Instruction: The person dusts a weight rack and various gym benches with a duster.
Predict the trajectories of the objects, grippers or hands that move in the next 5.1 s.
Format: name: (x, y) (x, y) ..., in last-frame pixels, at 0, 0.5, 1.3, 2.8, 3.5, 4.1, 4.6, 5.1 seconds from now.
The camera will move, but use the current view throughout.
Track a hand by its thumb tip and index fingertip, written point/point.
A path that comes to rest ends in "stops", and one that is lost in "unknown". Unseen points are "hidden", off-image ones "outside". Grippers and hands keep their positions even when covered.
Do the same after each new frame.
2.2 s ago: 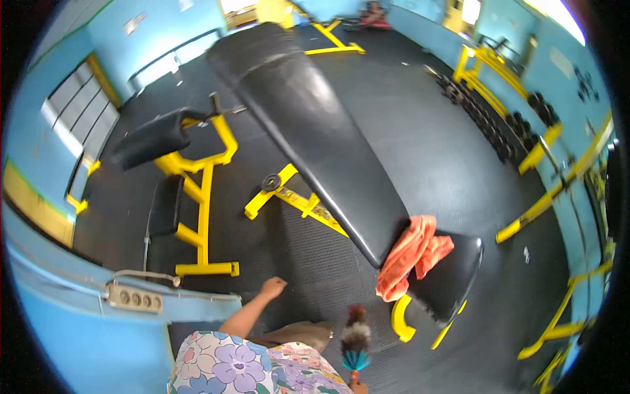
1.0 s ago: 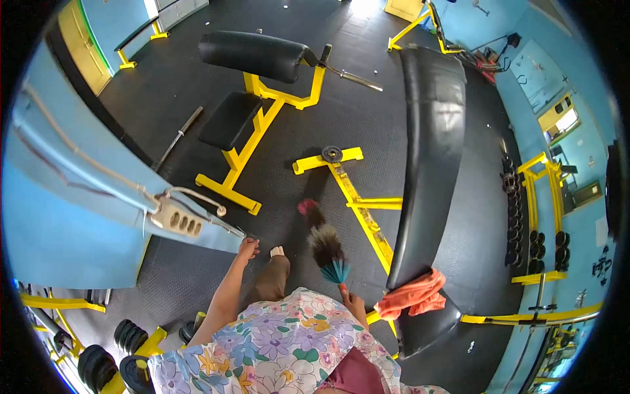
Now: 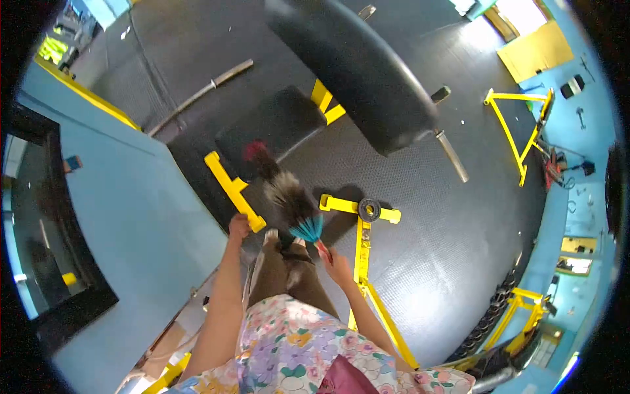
feather duster with teal collar: (291, 201) (321, 160) (242, 153) (336, 117) (324, 179) (279, 180) stops
left hand: (246, 215)/(246, 214) (253, 173)/(241, 160) (254, 181)/(246, 170) (257, 175)/(245, 159) (251, 183)/(244, 173) (256, 171)/(246, 162) stops
right hand: (323, 254)/(329, 258) (325, 209)/(329, 215) (283, 175)/(292, 178) (354, 157)/(358, 162) (314, 210)/(312, 213) (293, 207)/(295, 209) (292, 205)/(293, 205) (294, 204)/(296, 204)

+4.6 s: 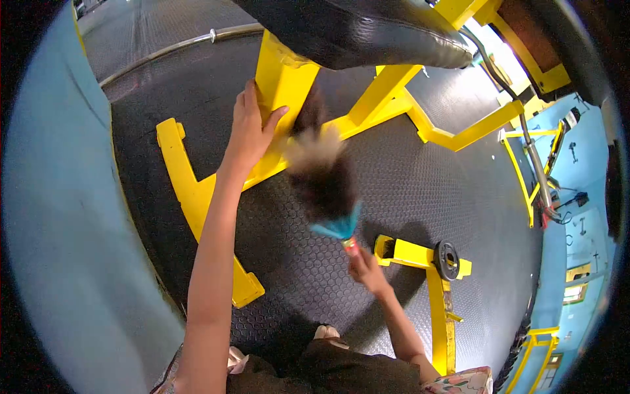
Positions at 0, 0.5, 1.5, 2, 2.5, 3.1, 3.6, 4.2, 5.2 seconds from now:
feather duster with teal collar: (323, 179) (327, 178) (372, 147) (413, 123) (421, 117) (430, 98) (432, 99) (300, 195) (369, 149)
right hand: (354, 250)/(350, 251) (357, 249)/(356, 250) (404, 191)/(408, 197) (446, 175)/(449, 185) (435, 182)/(437, 188) (463, 162)/(467, 173) (456, 161)/(459, 174) (332, 233)/(341, 236) (388, 203)/(392, 199)

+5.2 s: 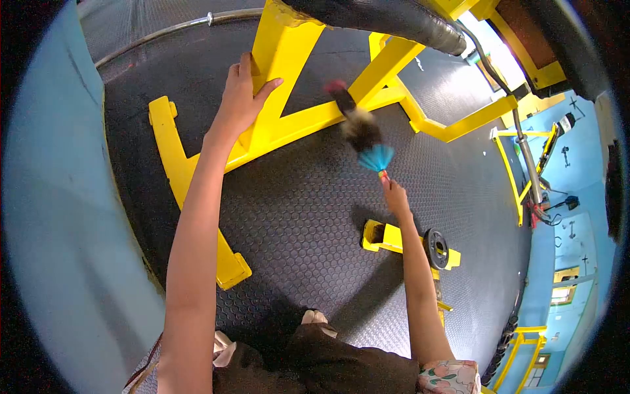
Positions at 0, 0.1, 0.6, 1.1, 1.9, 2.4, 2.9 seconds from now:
feather duster with teal collar: (361, 132) (355, 132) (358, 142) (291, 251) (235, 223) (178, 155) (251, 182)
left hand: (280, 80)/(246, 53) (280, 82)/(246, 53) (282, 81)/(246, 53) (195, 132)/(182, 117) (134, 172)/(139, 174) (138, 174)/(139, 175) (175, 175)/(161, 166)
right hand: (378, 186)/(382, 183) (375, 188)/(379, 189) (363, 197)/(364, 204) (329, 309)/(330, 308) (282, 289)/(287, 280) (228, 193)/(240, 198) (297, 244)/(294, 265)

